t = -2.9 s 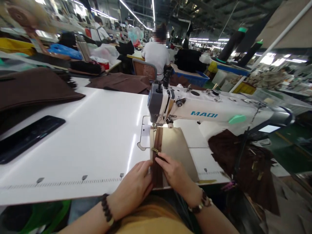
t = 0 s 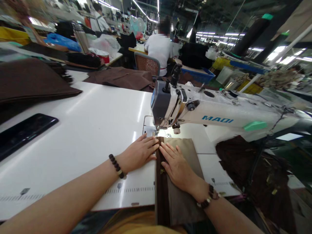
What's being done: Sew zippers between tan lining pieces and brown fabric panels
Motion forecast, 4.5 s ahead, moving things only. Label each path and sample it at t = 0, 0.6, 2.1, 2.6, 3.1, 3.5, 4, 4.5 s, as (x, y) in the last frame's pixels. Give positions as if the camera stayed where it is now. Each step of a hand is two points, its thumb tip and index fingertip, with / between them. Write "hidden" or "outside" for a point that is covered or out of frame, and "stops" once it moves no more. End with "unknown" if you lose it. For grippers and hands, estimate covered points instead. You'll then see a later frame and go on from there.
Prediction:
tan lining piece: (183, 181) (182, 171) (178, 144) (179, 149) (180, 155) (180, 161) (180, 169) (180, 169)
brown zipper with brass pull: (162, 181) (163, 170) (161, 151) (161, 156) (160, 162) (160, 168) (161, 169) (162, 170)
brown fabric panel with slot: hidden hidden outside outside outside (76, 142) (96, 156) (99, 157)
left hand: (157, 156)/(160, 146) (156, 150)/(159, 139) (27, 121)/(33, 116) outside outside (116, 135)/(113, 142) (133, 165)/(138, 160) (121, 222)/(137, 177)
right hand: (165, 162)/(159, 148) (164, 153)/(158, 140) (164, 153)/(158, 143) unknown

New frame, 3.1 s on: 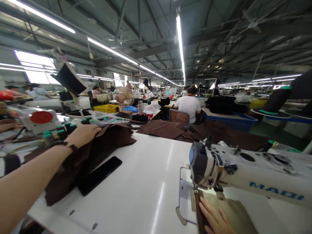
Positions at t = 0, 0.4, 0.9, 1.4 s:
brown fabric panel with slot: (88, 153) (140, 185) (153, 203) (149, 205)
left hand: (101, 129)/(98, 133) (160, 184)/(156, 191) (177, 230)/(179, 226) outside

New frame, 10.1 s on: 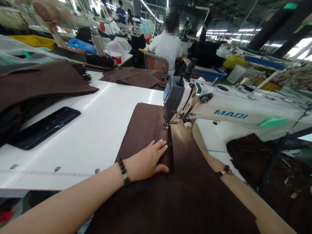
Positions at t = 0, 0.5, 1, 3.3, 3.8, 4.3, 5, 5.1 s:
tan lining piece: hidden hidden (213, 169) hidden hidden (204, 152) (202, 149) (202, 149)
brown zipper with brass pull: (171, 151) (170, 154) (172, 164) (172, 150) stops
brown fabric panel with slot: (163, 172) (163, 177) (170, 163) (166, 177) (166, 176) (167, 175) (165, 170) (165, 170)
left hand: (168, 172)/(168, 147) outside/(172, 184) (181, 159)/(189, 163) (167, 185)/(171, 168) (168, 188)/(172, 174) (170, 191)/(173, 176) stops

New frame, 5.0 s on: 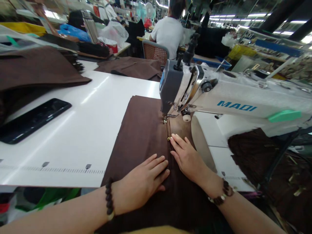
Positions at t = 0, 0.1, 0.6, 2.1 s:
tan lining piece: (201, 144) (201, 144) (199, 137) (195, 125)
brown zipper with brass pull: (169, 144) (169, 144) (168, 136) (167, 126)
brown fabric panel with slot: (161, 166) (161, 165) (157, 155) (155, 135)
left hand: (166, 187)/(170, 173) (166, 186)/(169, 172) (165, 171)/(168, 159) (164, 146)/(167, 137)
right hand: (173, 151)/(169, 139) (173, 150)/(169, 138) (172, 140)/(168, 130) (169, 125)/(168, 124)

